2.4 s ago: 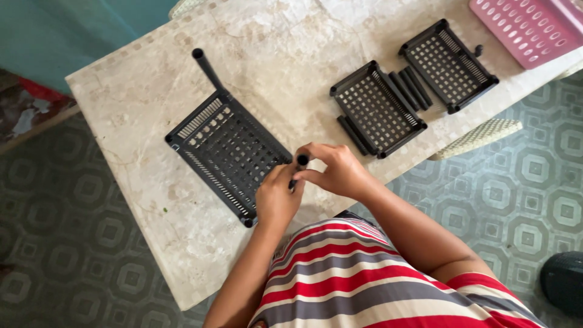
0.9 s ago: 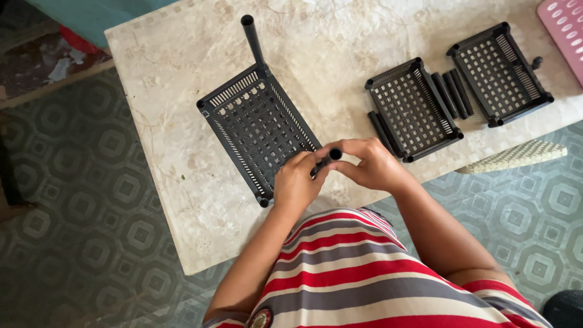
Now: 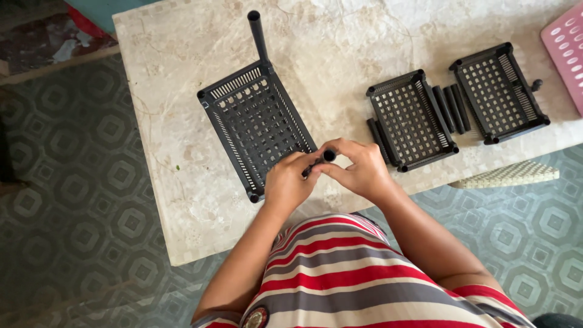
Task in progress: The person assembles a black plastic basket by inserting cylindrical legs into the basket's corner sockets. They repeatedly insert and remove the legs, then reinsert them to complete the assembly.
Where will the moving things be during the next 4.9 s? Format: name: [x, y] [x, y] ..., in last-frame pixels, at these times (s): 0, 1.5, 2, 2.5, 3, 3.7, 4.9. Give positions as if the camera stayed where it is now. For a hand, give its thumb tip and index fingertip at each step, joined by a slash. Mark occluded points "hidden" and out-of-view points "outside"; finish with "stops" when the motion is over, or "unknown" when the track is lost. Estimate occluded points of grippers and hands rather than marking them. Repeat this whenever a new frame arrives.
black plastic basket rack: [258, 130] [258, 131] [259, 126] [263, 122] [265, 116] [268, 118] [267, 139]
black cylindrical leg: [320, 162] [321, 161] [323, 161] [322, 159] [324, 156] [310, 69] [310, 69]
black cylindrical leg: [377, 141] [377, 141] [377, 141] [377, 141] [377, 141] [378, 129] [346, 134]
left hand: [322, 167]/[321, 154] [325, 169]/[314, 151] [317, 173]/[314, 153] [304, 178]/[302, 168] [308, 174]/[304, 166] [289, 184]/[281, 179] [337, 164]/[328, 149]
right hand: [318, 167]/[322, 150] [320, 169]/[320, 152] [316, 169]/[318, 152] [320, 170]/[322, 145] [320, 169]/[324, 148] [373, 152]/[383, 133] [338, 148]/[342, 129]

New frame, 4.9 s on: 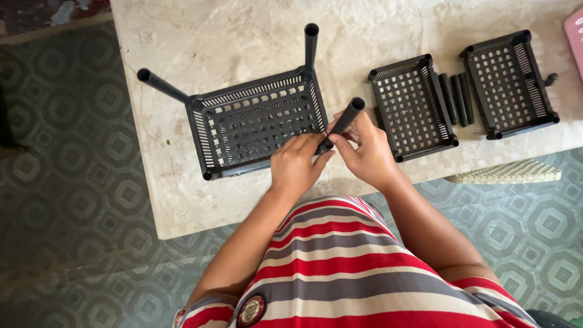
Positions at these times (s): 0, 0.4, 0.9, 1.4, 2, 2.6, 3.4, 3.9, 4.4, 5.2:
black cylindrical leg: [343, 123] [335, 138] [327, 139] stops
right hand: [333, 137]/[339, 117] [328, 146]/[332, 132] [323, 149]/[327, 130] [323, 148]/[325, 133] [325, 154]/[327, 127] [325, 150]/[331, 133] [326, 151]/[331, 135] [329, 150]/[329, 134] [327, 146]/[329, 132] [325, 147]/[329, 132]

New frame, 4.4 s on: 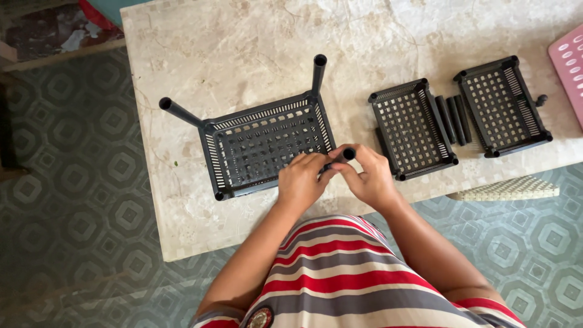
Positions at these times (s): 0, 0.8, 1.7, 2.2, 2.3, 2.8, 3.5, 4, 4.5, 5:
black plastic basket rack: [268, 145] [266, 145] [269, 144] [268, 145] [267, 145] [268, 146] [269, 145] [270, 144] [265, 147] [280, 144]
black cylindrical leg: [318, 77] [318, 77] [318, 77] [318, 77] [318, 77] [318, 77] [318, 77] [318, 77] [293, 63] [285, 60]
black cylindrical leg: [338, 159] [339, 162] [345, 164] [347, 163] [347, 165] [348, 159] [346, 156] [349, 155] [343, 129] [349, 96]
black cylindrical leg: [383, 143] [383, 143] [383, 143] [383, 143] [383, 143] [383, 143] [383, 143] [383, 143] [398, 150] [394, 152]
left hand: [337, 171]/[328, 162] [337, 171]/[331, 157] [332, 179]/[332, 151] [330, 174]/[327, 162] [329, 174]/[327, 161] [331, 169]/[328, 160] [331, 170]/[329, 159] [334, 169]/[330, 159] [332, 148]/[325, 145] [333, 139]/[325, 132]
right hand: [334, 164]/[337, 150] [333, 165]/[337, 151] [336, 167]/[342, 150] [333, 163]/[351, 146] [339, 178]/[345, 144] [336, 167]/[335, 151] [335, 164]/[334, 150] [335, 163]/[341, 151] [384, 134]/[383, 126] [387, 136]/[388, 127]

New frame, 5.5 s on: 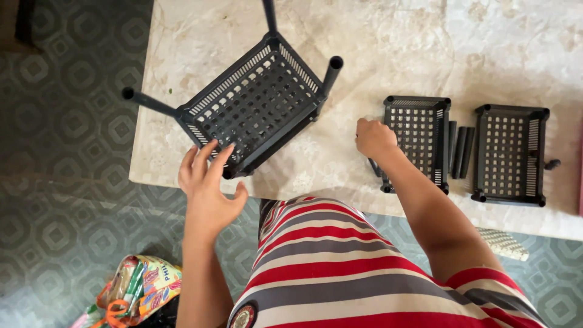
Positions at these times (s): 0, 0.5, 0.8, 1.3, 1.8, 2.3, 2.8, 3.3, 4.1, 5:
black plastic basket rack: [251, 108] [257, 101] [263, 85] [256, 83] [252, 84] [253, 85] [254, 86] [252, 89] [249, 89] [258, 87]
black cylindrical leg: [270, 14] [231, 16] [215, 8] outside stops
black cylindrical leg: [330, 79] [316, 37] [301, 22] [297, 15] [293, 8] stops
black cylindrical leg: [373, 162] [322, 153] [298, 151] [278, 142] [246, 149] [238, 148] [249, 150] [247, 154] [244, 157] [247, 151]
left hand: [239, 183]/[230, 152] [268, 181]/[264, 167] [291, 164]/[287, 148] [289, 164]/[286, 137] [284, 162]/[288, 144] [286, 163]/[290, 145] [287, 164]/[291, 146] [286, 162]/[286, 146] [285, 167]/[292, 146] [284, 162]/[286, 146]
right hand: [357, 138]/[363, 131] [350, 139]/[349, 125] [334, 148]/[340, 135] [319, 140]/[325, 129] [277, 158]/[287, 141] [268, 168]/[280, 138] [280, 158]/[286, 138] [274, 161]/[292, 142] [273, 166]/[279, 145] [274, 160]/[285, 141]

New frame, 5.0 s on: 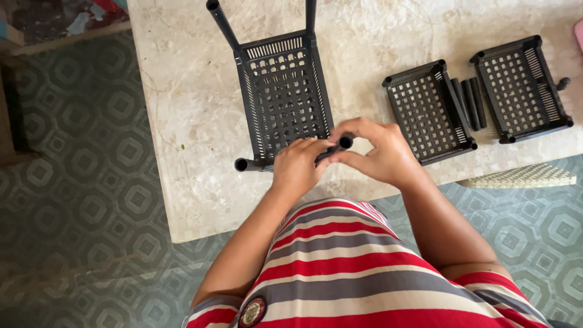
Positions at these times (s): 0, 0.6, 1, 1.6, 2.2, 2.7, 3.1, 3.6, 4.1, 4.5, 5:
black plastic basket rack: [284, 100] [286, 98] [290, 96] [293, 94] [291, 94] [289, 98] [290, 96] [291, 101] [292, 105] [293, 108] [298, 123]
black cylindrical leg: [333, 149] [337, 147] [341, 145] [342, 145] [343, 143] [340, 147] [338, 144] [340, 148] [342, 152] [341, 153] [345, 159]
black perforated tray: [429, 113] [429, 113] [429, 113] [429, 113] [429, 113] [429, 113] [429, 113] [429, 113] [429, 113] [429, 113] [418, 119]
left hand: [332, 161]/[328, 145] [333, 159]/[329, 143] [333, 159]/[331, 143] [333, 158]/[331, 143] [333, 157]/[330, 142] [334, 159]/[330, 137] [341, 162]/[328, 120] [350, 157]/[338, 130] [344, 157]/[345, 140] [341, 158]/[344, 141] [316, 175]/[310, 155]
right hand: [333, 158]/[338, 137] [333, 152]/[340, 136] [334, 151]/[340, 136] [333, 152]/[338, 136] [335, 156]/[333, 134] [333, 152]/[336, 137] [333, 152]/[339, 135] [336, 157]/[332, 138] [328, 161]/[328, 146] [362, 155]/[373, 132] [392, 156]/[399, 155]

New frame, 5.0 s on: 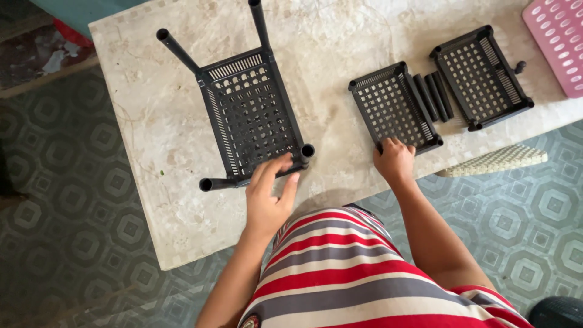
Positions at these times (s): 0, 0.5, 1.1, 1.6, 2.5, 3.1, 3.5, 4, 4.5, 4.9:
black plastic basket rack: [251, 117] [251, 117] [251, 117] [251, 117] [203, 137] [221, 140] stops
black cylindrical leg: [180, 54] [180, 54] hidden hidden [263, 87] [267, 98] stops
black cylindrical leg: [261, 25] [261, 25] hidden hidden [235, 61] [260, 77] stops
black cylindrical leg: [304, 156] [304, 156] [304, 156] [304, 156] [265, 166] [286, 172] stops
black perforated tray: [395, 109] [364, 33] [156, 26] [202, 7] [340, 70] [313, 119] [303, 126] [331, 103] [304, 115] [301, 115]
left hand: [296, 175]/[287, 156] [295, 185]/[292, 165] [233, 112]/[188, 60] [199, 139]/[190, 102] [250, 182]/[256, 163] [280, 188]/[281, 174] [293, 180]/[288, 167] stops
right hand: [376, 149]/[382, 147] [405, 111]/[405, 74] [281, 147]/[252, 128] [321, 101]/[317, 91] [341, 142]/[342, 136] [334, 177]/[331, 166] [327, 182]/[320, 168] [354, 161]/[352, 151] [329, 168]/[327, 164] [327, 168]/[324, 165]

